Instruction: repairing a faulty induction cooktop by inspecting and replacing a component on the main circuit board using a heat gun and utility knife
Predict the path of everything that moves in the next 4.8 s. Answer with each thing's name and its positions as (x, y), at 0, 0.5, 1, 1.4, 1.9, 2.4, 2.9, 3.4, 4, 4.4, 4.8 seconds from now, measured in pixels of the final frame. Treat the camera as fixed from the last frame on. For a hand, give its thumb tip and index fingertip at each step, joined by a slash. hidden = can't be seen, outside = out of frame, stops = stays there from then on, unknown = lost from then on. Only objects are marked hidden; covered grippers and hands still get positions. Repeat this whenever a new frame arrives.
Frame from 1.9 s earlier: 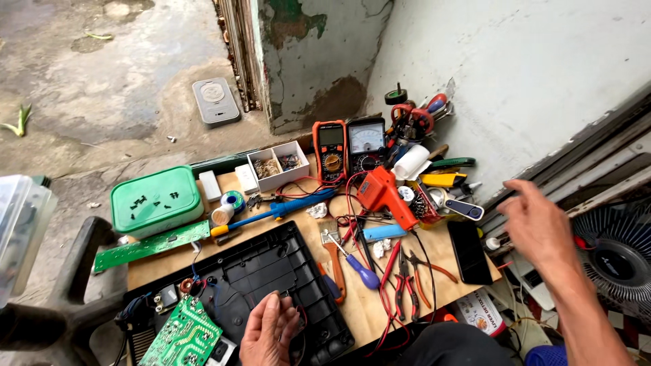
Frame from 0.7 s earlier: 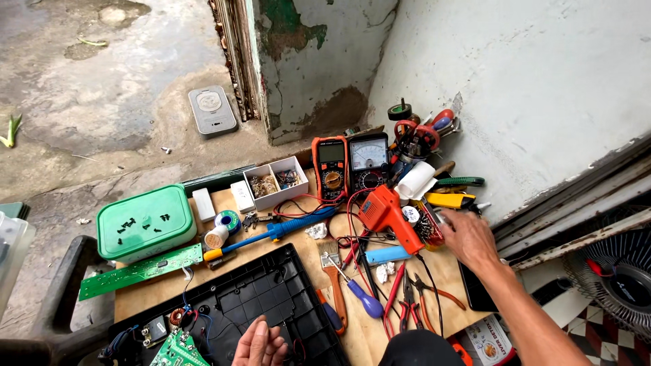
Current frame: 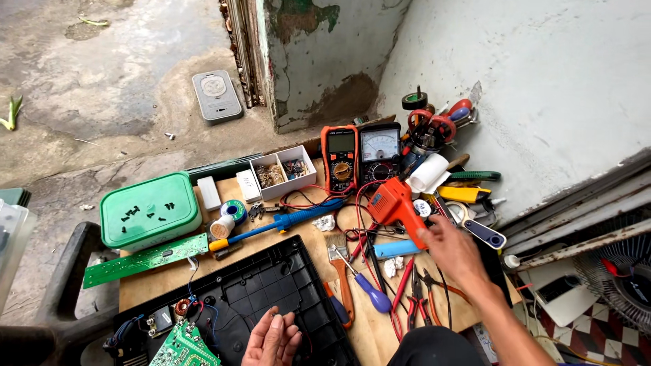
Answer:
green utility knife: (474, 176) (474, 176) (467, 179) (513, 171) (330, 338) (315, 362) outside (368, 330) (351, 336) (358, 341) (352, 345)
small dark component with thin wire leads: (284, 313) (292, 310) (285, 310) (294, 308) (265, 318) (251, 327) (285, 325) (276, 292) (278, 304) (282, 312) (278, 310)
left hand: (277, 319)/(276, 310) (289, 319)/(287, 311) (294, 309)/(291, 301) (292, 310)/(293, 301) (258, 322)/(262, 308) (258, 348)/(256, 337) (283, 337)/(283, 326) (273, 302)/(280, 284) (277, 312)/(284, 302) (277, 320)/(284, 310) (271, 316)/(280, 307)
right hand: (411, 241)/(413, 223) (423, 236)/(420, 223) (507, 175)/(501, 184) (488, 232)/(470, 214) (334, 363)/(332, 325) outside/(314, 331) (297, 349)/(290, 336) (303, 301)/(297, 289) (300, 314)/(296, 301) (307, 319)/(299, 306) (292, 324)/(288, 308)

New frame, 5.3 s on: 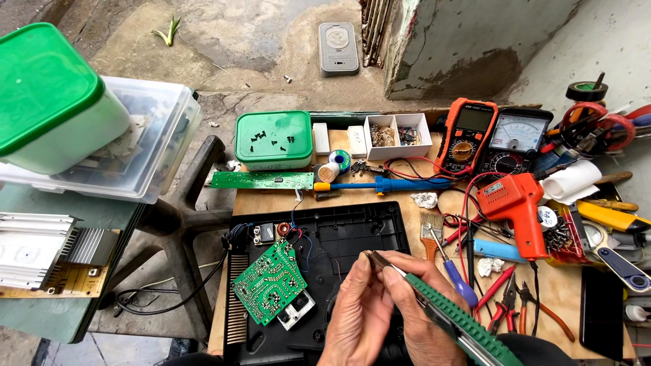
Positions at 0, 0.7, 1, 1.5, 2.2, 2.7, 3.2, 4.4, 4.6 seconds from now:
green utility knife: (450, 318) (453, 314) (461, 313) (457, 312) (453, 310) (453, 312) (446, 312) (437, 313) (430, 319)

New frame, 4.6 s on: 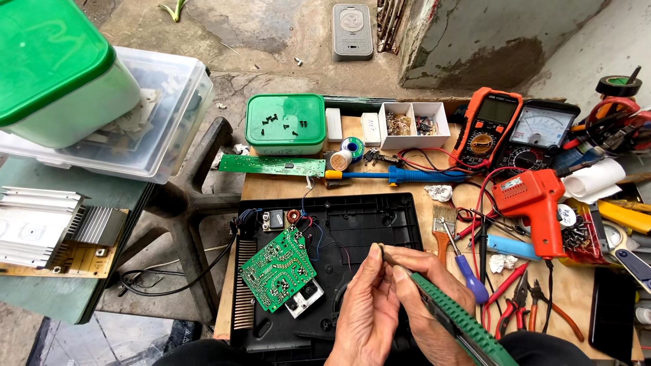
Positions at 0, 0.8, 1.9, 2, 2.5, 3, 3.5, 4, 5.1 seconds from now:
green utility knife: (454, 317) (439, 323) (459, 239) (451, 243) (451, 253) stops
small dark component with thin wire leads: (380, 247) (375, 251) (386, 255) (395, 262) (412, 284) (418, 296) (420, 301) (414, 299) (411, 295)
left hand: (375, 252)/(377, 250) (369, 254)/(374, 255) (384, 270)/(387, 255) (390, 273)/(392, 260) (408, 291)/(407, 280) (413, 303)/(410, 292) (414, 310)/(416, 296) (409, 308)/(411, 295) (407, 305)/(408, 293)
right hand: (397, 269)/(389, 260) (388, 276)/(380, 267) (450, 253)/(464, 243) (437, 255)/(430, 250) (426, 288)/(415, 290) (425, 299)/(419, 311) (426, 304)/(421, 314) (420, 302)/(419, 317) (417, 298)/(411, 308)

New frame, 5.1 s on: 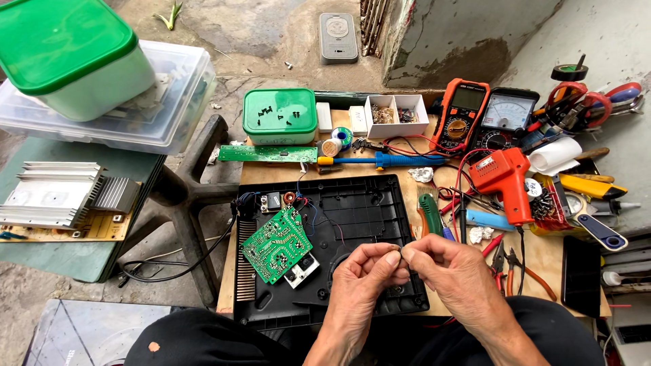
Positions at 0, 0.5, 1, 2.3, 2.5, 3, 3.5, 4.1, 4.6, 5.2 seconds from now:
green utility knife: (432, 219) (432, 219) (432, 219) (432, 219) (432, 219) (432, 219) (440, 210) (573, 184) (573, 268) (512, 306)
small dark component with thin wire leads: (400, 250) (401, 249) (400, 248) (391, 251) (387, 247) (384, 237) (387, 239) (393, 244) (397, 257) (390, 259)
left hand: (397, 257)/(398, 250) (399, 256)/(397, 251) (398, 255)/(396, 250) (380, 254)/(389, 253) (373, 246)/(375, 245) (383, 246)/(385, 242) (389, 251)/(390, 241) (394, 251)/(398, 242) (400, 265)/(404, 256) (390, 265)/(398, 257)
right hand: (406, 253)/(400, 263) (404, 251)/(399, 260) (404, 249)/(398, 258) (391, 255)/(390, 252) (403, 249)/(395, 245) (441, 252)/(452, 241) (446, 245)/(447, 239) (483, 230)/(482, 217) (455, 264)/(464, 255) (418, 267)/(416, 257)

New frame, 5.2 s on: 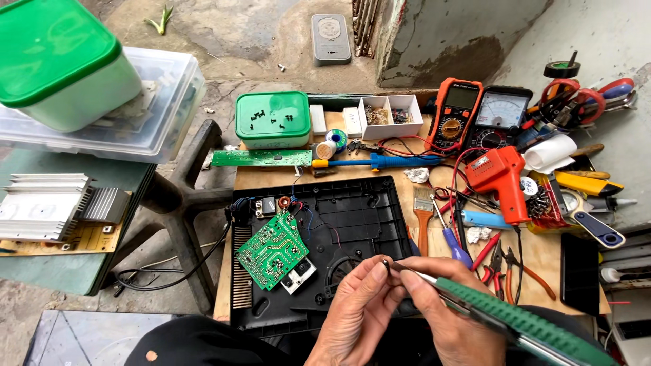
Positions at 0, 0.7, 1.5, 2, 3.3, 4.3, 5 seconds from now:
green utility knife: (503, 318) (497, 304) (502, 291) (504, 300) (453, 286) (385, 213) (388, 218)
small dark component with thin wire leads: (386, 262) (387, 264) (391, 263) (395, 262) (380, 257) (366, 249) (368, 250)
left hand: (385, 269)/(393, 260) (383, 267)/(393, 261) (389, 266)/(400, 263) (394, 267)/(408, 264) (377, 267)/(385, 258) (364, 257)/(372, 249) (366, 258)/(374, 252)
right hand: (412, 270)/(410, 260) (413, 265)/(411, 258) (420, 264)/(418, 259) (426, 267)/(424, 264) (395, 264)/(390, 260) (379, 250)/(376, 247) (380, 249)/(377, 246)

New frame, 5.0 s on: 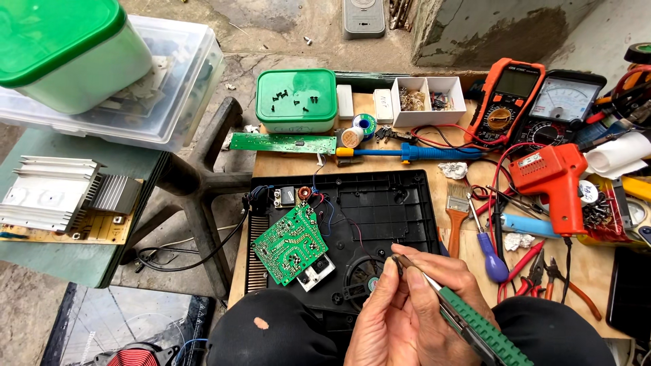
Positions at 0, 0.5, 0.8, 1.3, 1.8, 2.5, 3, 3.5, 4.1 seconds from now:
right hand: (412, 271)/(408, 267) (418, 272)/(413, 266) (417, 271)/(408, 267) (416, 275)/(409, 270) (419, 276)/(415, 271) (419, 276)/(415, 275) (416, 277)/(412, 277) (421, 278)/(417, 275) (419, 280)/(417, 281)

